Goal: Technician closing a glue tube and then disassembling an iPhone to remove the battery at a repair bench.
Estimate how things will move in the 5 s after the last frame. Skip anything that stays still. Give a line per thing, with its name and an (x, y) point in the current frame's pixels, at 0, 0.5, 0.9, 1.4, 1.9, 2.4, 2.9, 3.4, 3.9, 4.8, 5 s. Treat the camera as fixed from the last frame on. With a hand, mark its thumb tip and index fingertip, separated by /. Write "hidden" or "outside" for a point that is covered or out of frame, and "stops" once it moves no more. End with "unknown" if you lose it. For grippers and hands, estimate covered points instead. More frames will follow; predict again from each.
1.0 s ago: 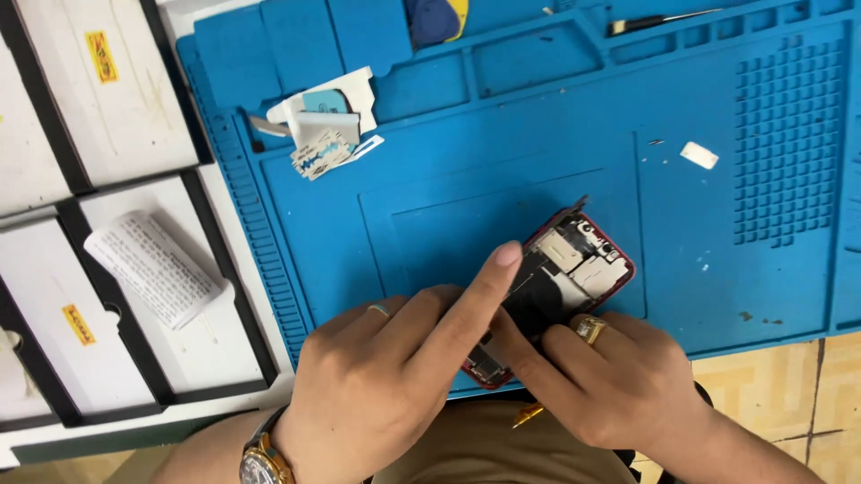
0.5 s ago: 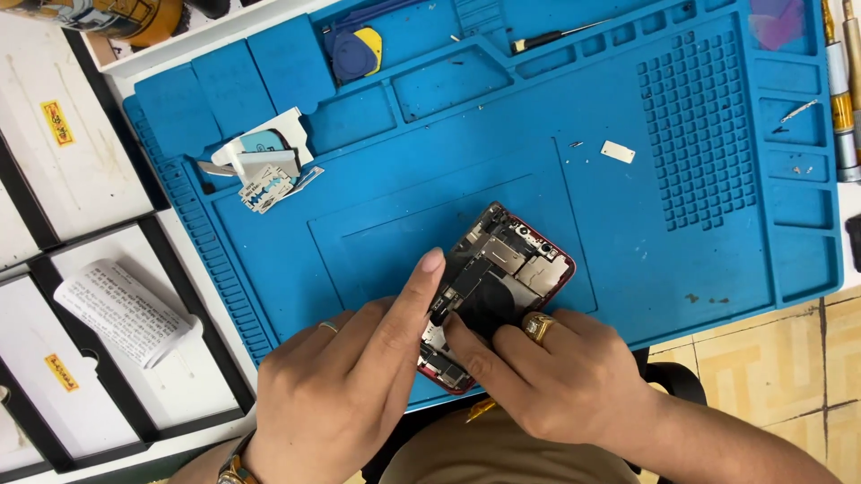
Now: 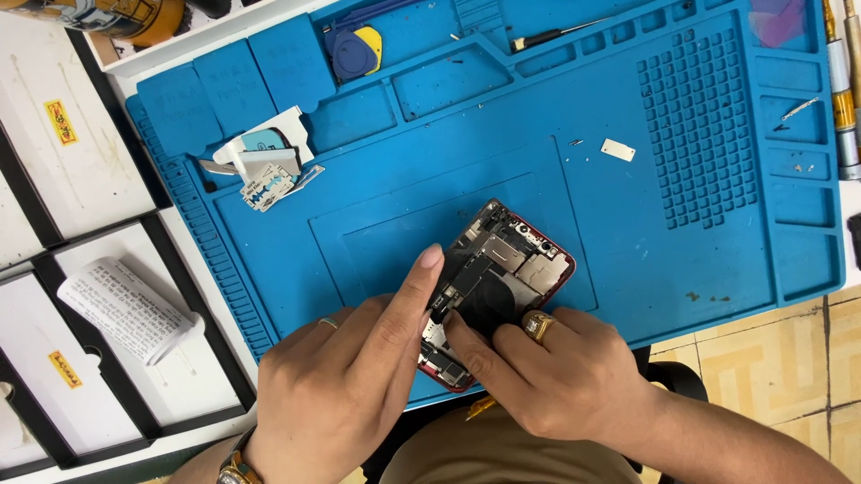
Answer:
red iPhone with opened black screen: (487, 290) (484, 287) (470, 271) (470, 271) (468, 271) (468, 281) (473, 285) (465, 275) stops
small gold screwdriver: (483, 405) (494, 424) (480, 398) (475, 401) (471, 394) (465, 398) (497, 401) (488, 391) stops
left hand: (416, 316)/(429, 258) (413, 299)/(440, 260) (444, 309)/(448, 275) (443, 326)/(458, 289) (444, 321)/(456, 286) (403, 295)/(435, 267) (438, 307)/(435, 265) (432, 298)/(435, 267) (430, 298)/(433, 266) (449, 304)/(442, 268) (452, 305)/(442, 270)
right hand: (480, 339)/(454, 324) (460, 351)/(456, 332) (468, 338)/(461, 316) (463, 332)/(487, 334) (445, 353)/(487, 346) (462, 347)/(449, 310) (484, 324)/(464, 306) (480, 306)/(471, 309) (473, 317)/(469, 306) (491, 319)/(474, 316) (482, 311)/(477, 309)

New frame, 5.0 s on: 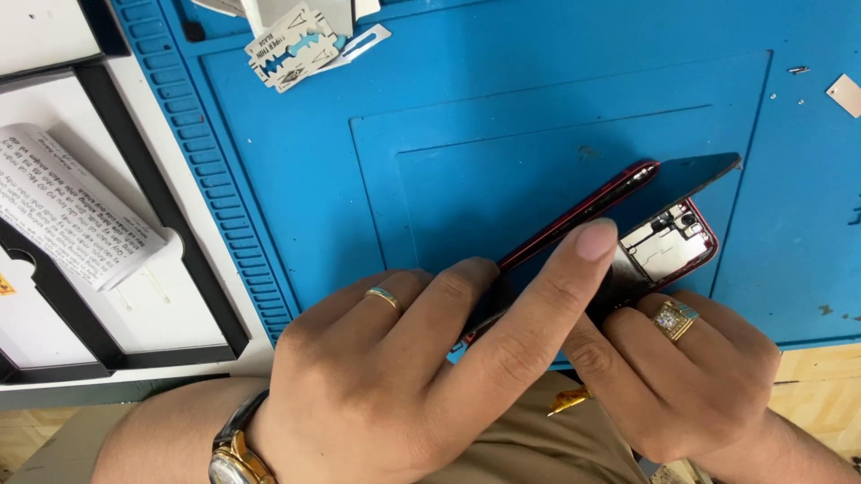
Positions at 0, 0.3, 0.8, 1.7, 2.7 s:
left hand: (559, 291)/(588, 250) (549, 284)/(577, 243) (550, 298)/(579, 244) (535, 297)/(578, 244) (590, 463)/(567, 251)
right hand: (578, 295)/(563, 287) (582, 294)/(556, 284) (574, 292)/(562, 296) (560, 305)/(539, 281) (570, 296)/(567, 304)

